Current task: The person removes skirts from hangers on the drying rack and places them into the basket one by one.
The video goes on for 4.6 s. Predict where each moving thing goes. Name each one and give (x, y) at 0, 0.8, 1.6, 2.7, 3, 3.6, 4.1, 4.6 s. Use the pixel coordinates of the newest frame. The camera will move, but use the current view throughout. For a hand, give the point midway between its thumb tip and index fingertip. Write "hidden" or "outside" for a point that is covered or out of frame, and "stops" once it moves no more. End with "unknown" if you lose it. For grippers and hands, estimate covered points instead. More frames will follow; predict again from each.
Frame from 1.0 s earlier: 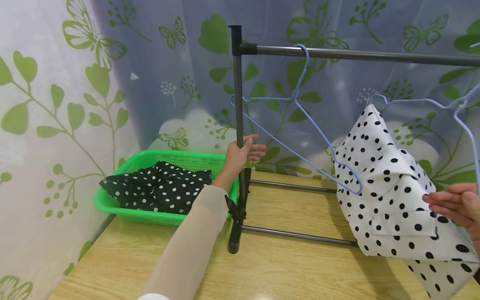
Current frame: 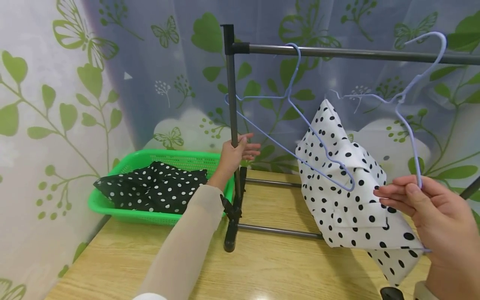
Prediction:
white skirt with black polka dots: (349, 188) (334, 187) (327, 189) (326, 190) (325, 190) (326, 189) (325, 190) (316, 192)
light blue wire hanger: (395, 110) (373, 111) (362, 112) stops
left hand: (250, 136) (250, 137) (231, 136) (259, 168) (264, 176) (276, 187) (278, 190) (272, 189)
right hand: (390, 182) (374, 182) (363, 183) stops

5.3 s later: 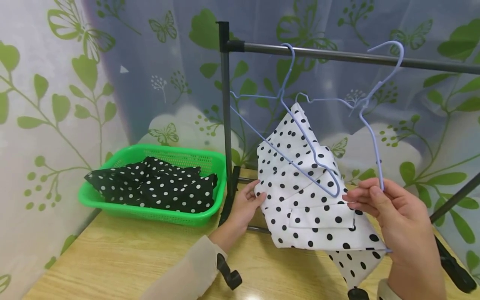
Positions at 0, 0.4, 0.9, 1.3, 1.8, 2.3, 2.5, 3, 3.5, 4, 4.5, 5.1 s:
white skirt with black polka dots: (307, 192) (306, 192) (304, 191) (303, 192) (300, 191) (297, 191) (296, 191) (292, 190) (292, 191) (294, 193) stops
light blue wire hanger: (359, 114) (360, 114) (357, 115) (357, 116) (359, 118) (354, 120) (351, 121) (348, 122) (355, 127) (358, 131) (364, 132) (366, 133)
left hand: (262, 185) (264, 187) (263, 190) (260, 187) (259, 183) (262, 190) (260, 193) (252, 190) (251, 191) stops
right hand: (357, 184) (359, 186) (358, 185) (359, 185) (363, 184) (363, 184) (359, 183) (357, 179) (362, 177) (366, 176) (375, 176) (383, 176)

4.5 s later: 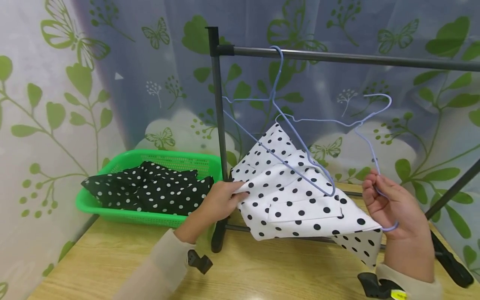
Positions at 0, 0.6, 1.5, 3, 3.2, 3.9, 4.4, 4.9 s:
white skirt with black polka dots: (291, 194) (291, 193) (292, 198) (297, 198) (299, 199) (303, 192) stops
light blue wire hanger: (354, 131) (356, 132) (356, 132) (363, 132) (367, 131) (371, 131) (376, 131) (375, 129)
left hand: (246, 194) (244, 194) (243, 203) (243, 208) (241, 207) (235, 203) (236, 205) (229, 201)
right hand: (367, 174) (374, 174) (371, 173) (380, 175) stops

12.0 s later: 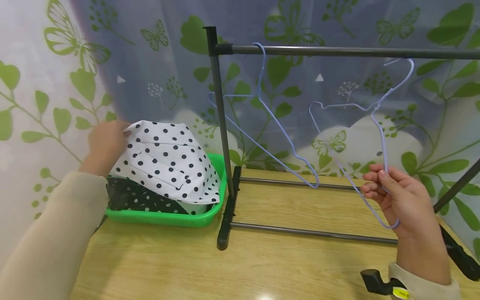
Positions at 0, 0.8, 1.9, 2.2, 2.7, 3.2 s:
white skirt with black polka dots: (167, 165) (170, 178) (181, 182) stops
light blue wire hanger: (371, 116) (350, 118) (334, 120) (331, 118) stops
left hand: (136, 130) (138, 166) (151, 185) (152, 186) (148, 182) (158, 164)
right hand: (368, 168) (353, 174) (339, 175) stops

